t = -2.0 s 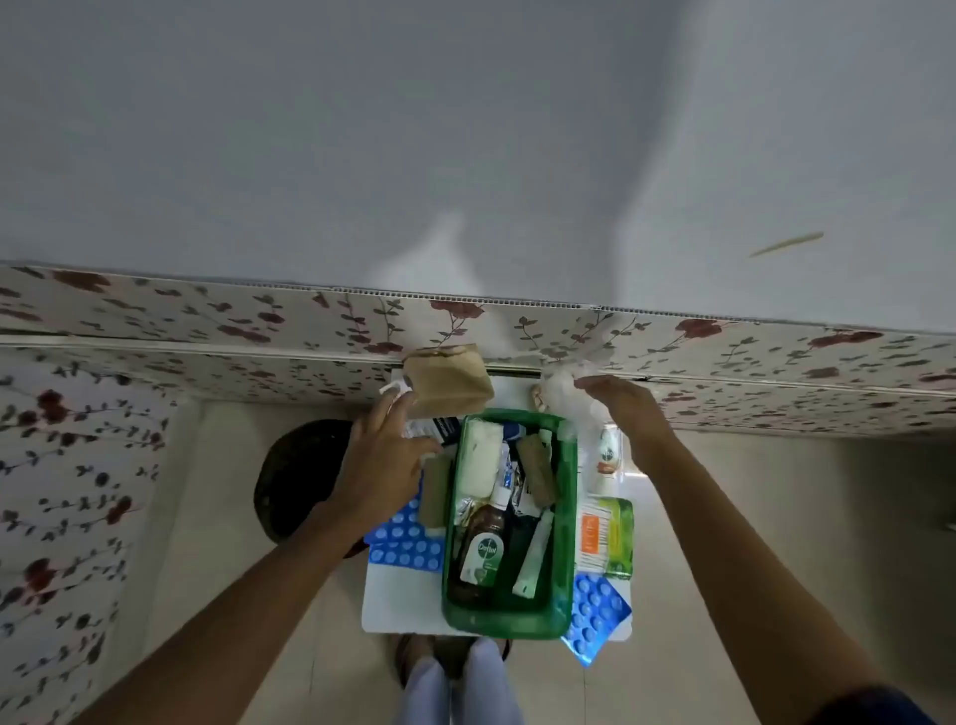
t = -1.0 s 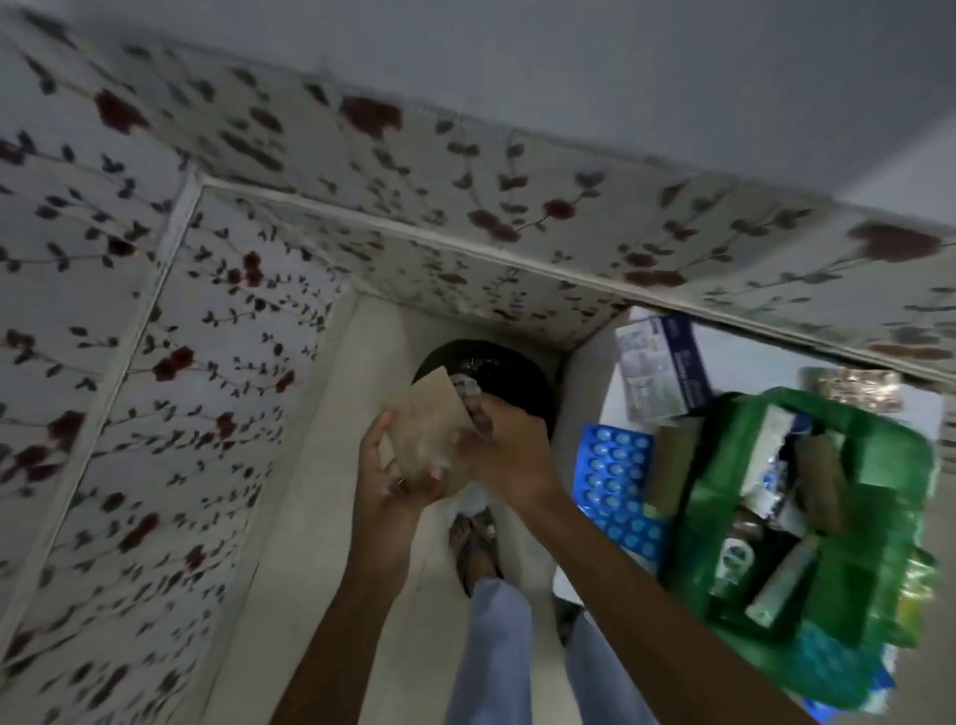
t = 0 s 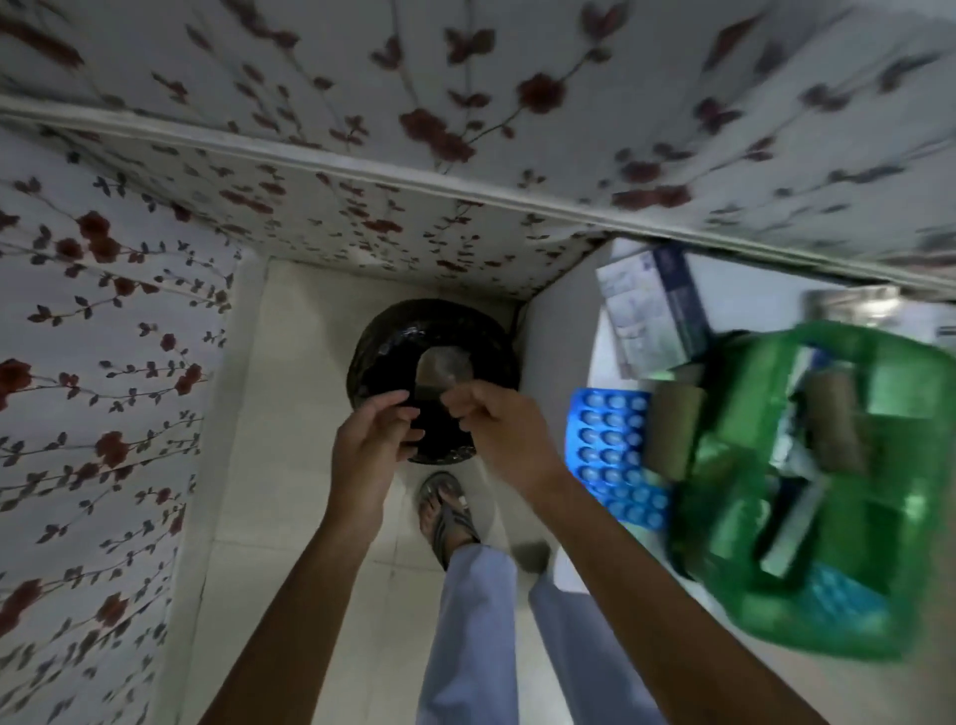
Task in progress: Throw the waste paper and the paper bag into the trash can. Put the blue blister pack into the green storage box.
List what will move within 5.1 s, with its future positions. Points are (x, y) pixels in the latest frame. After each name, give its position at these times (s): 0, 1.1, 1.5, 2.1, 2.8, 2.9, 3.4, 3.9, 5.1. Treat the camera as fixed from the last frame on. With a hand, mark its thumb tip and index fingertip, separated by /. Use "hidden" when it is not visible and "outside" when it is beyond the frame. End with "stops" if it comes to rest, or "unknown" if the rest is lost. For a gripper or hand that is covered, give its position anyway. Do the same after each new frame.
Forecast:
large blue blister pack: (608, 437) (602, 439) (559, 406) (564, 357) (788, 440) (827, 465) (824, 554) (843, 559) (843, 559)
tan bandage roll: (672, 431) (684, 452) (683, 451) (695, 420) (927, 422) (927, 422) (927, 422) (879, 394) (847, 406)
brown bandage roll: (834, 419) (834, 419) (834, 419) (834, 419) (840, 407) (860, 428) (841, 432) stops
left hand: (403, 415)/(412, 393) (621, 483)/(595, 451) (576, 436)/(556, 420) (590, 392)/(571, 363) (781, 449)/(810, 452) (818, 475)/(855, 481) (839, 494)/(840, 476) (846, 432)/(891, 367) (826, 440)/(854, 341)
right hand: (476, 413)/(442, 400) (727, 392)/(677, 366) (715, 419)/(677, 391) (749, 435)/(739, 379) (892, 469)/(864, 427) outside/(933, 425) (894, 551)/(881, 502) outside (857, 455)/(866, 399)

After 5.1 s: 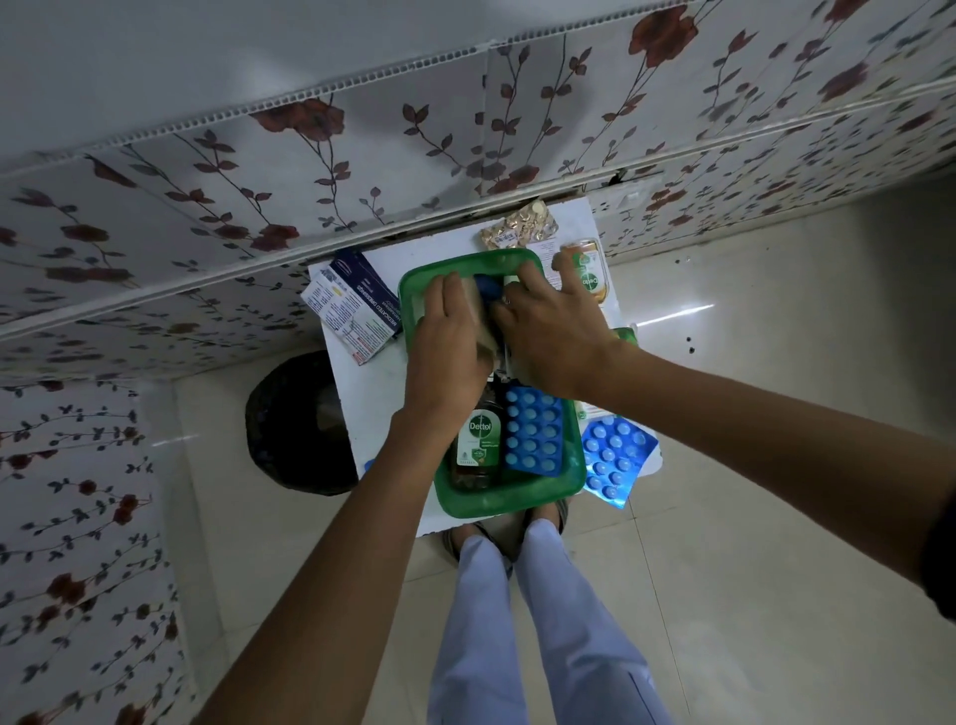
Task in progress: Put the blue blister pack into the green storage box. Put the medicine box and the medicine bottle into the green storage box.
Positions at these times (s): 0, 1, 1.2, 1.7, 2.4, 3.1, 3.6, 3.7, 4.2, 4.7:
large blue blister pack: (615, 457) (613, 464) (662, 436) (466, 388) stops
narrow blue blister strip: (392, 468) (392, 468) (392, 468) (409, 461) (346, 432) (496, 437) (506, 447) (503, 447) stops
green cotton swab packet: (623, 339) (623, 339) (623, 339) (602, 367) (649, 375) (518, 433) stops
white and green medicine box: (544, 257) (544, 257) (544, 257) (544, 257) (544, 257) (544, 257) (548, 269) (549, 271) (494, 271) (427, 327)
small amber medicine bottle: (587, 272) (587, 272) (587, 272) (587, 272) (587, 272) (587, 272) hidden hidden hidden (474, 327)
left hand: (484, 347)/(456, 269) (435, 346)/(442, 312) (346, 378)/(351, 345) (413, 465)/(392, 451) (355, 417)/(358, 412) (510, 420)/(482, 405) (493, 426)/(485, 398) (489, 413)/(484, 393) (403, 318)/(418, 299) (434, 371)/(429, 320)
right hand: (512, 347)/(504, 303) (636, 461)/(646, 440) (694, 425)/(689, 399) (587, 372)/(637, 336) (664, 398)/(694, 380) (594, 314)/(609, 282) (538, 294)/(550, 227) (545, 314)/(548, 239) (465, 319)/(513, 224) (497, 334)/(470, 278)

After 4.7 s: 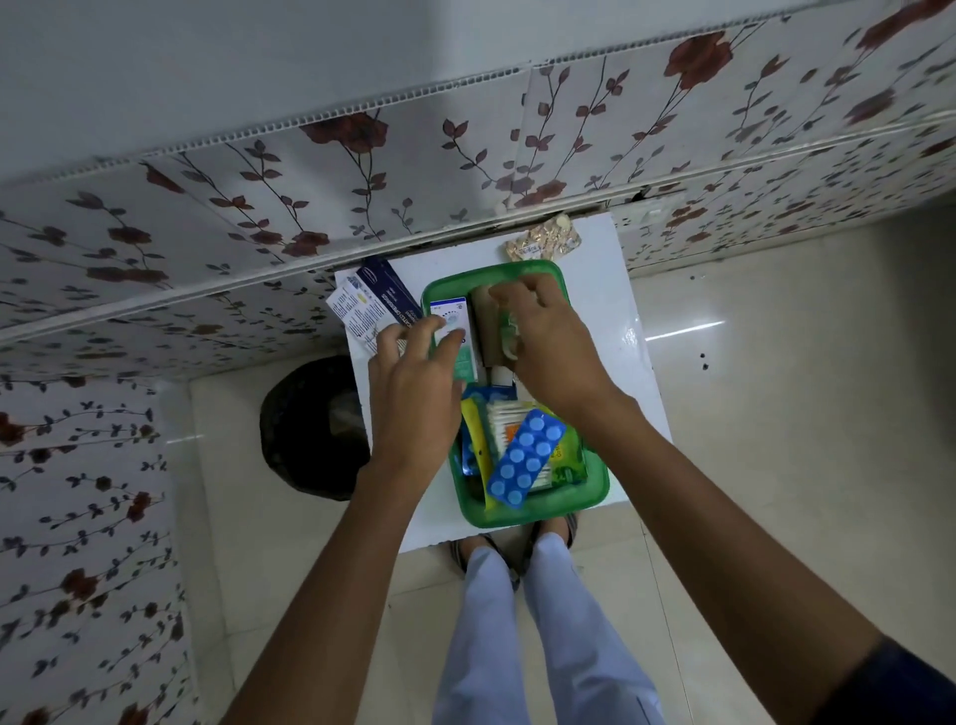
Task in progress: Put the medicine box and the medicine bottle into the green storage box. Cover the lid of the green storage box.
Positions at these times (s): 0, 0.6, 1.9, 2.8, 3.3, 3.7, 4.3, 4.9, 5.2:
navy and white dressing packet: (372, 300) (381, 303) (520, 420) (531, 464) (531, 464) (531, 464) (531, 464) hidden hidden
gold foil pill strip: (542, 239) (534, 247) (593, 322) (494, 334) (494, 334) (494, 334) hidden hidden hidden
green storage box: (514, 393) (514, 393) (514, 393) (514, 393) (508, 390) (457, 371) (479, 384) stops
green lid with yellow label: hidden hidden hidden hidden hidden (560, 368) (519, 352) (478, 369) (478, 370)
left hand: (459, 380)/(455, 329) (387, 311)/(347, 283) (493, 415)/(465, 379) (486, 409)/(469, 373) (440, 386)/(435, 376) (384, 386)/(388, 362) (403, 353)/(431, 360) (427, 354)/(416, 329) (440, 376)/(417, 343)
right hand: (522, 345)/(497, 289) (559, 264)/(534, 227) (624, 337)/(604, 291) (548, 333)/(553, 291) (582, 382)/(590, 362) (585, 376)/(588, 362) (487, 396)/(522, 342) (487, 424)/(495, 347) (493, 434)/(500, 354)

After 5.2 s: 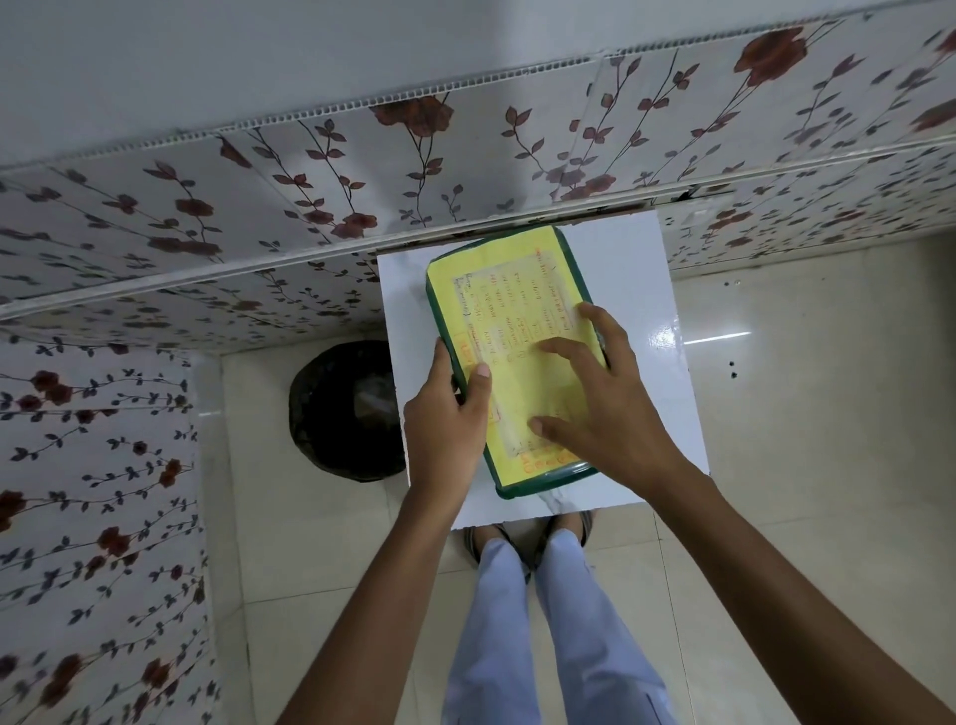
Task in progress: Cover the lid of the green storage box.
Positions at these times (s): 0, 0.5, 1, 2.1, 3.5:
green storage box: (518, 369) (518, 369) (549, 372) (548, 370) (565, 379)
green lid with yellow label: (518, 359) (516, 361) (549, 366) (548, 363) (565, 371)
left hand: (482, 362)/(459, 329) (484, 373)/(464, 340) (501, 371)/(496, 345) (503, 406)/(479, 385) (526, 440)/(503, 425)
right hand: (529, 423)/(542, 344) (547, 398)/(544, 337) (599, 346)/(606, 299) (590, 408)/(608, 349) (614, 431)/(633, 376)

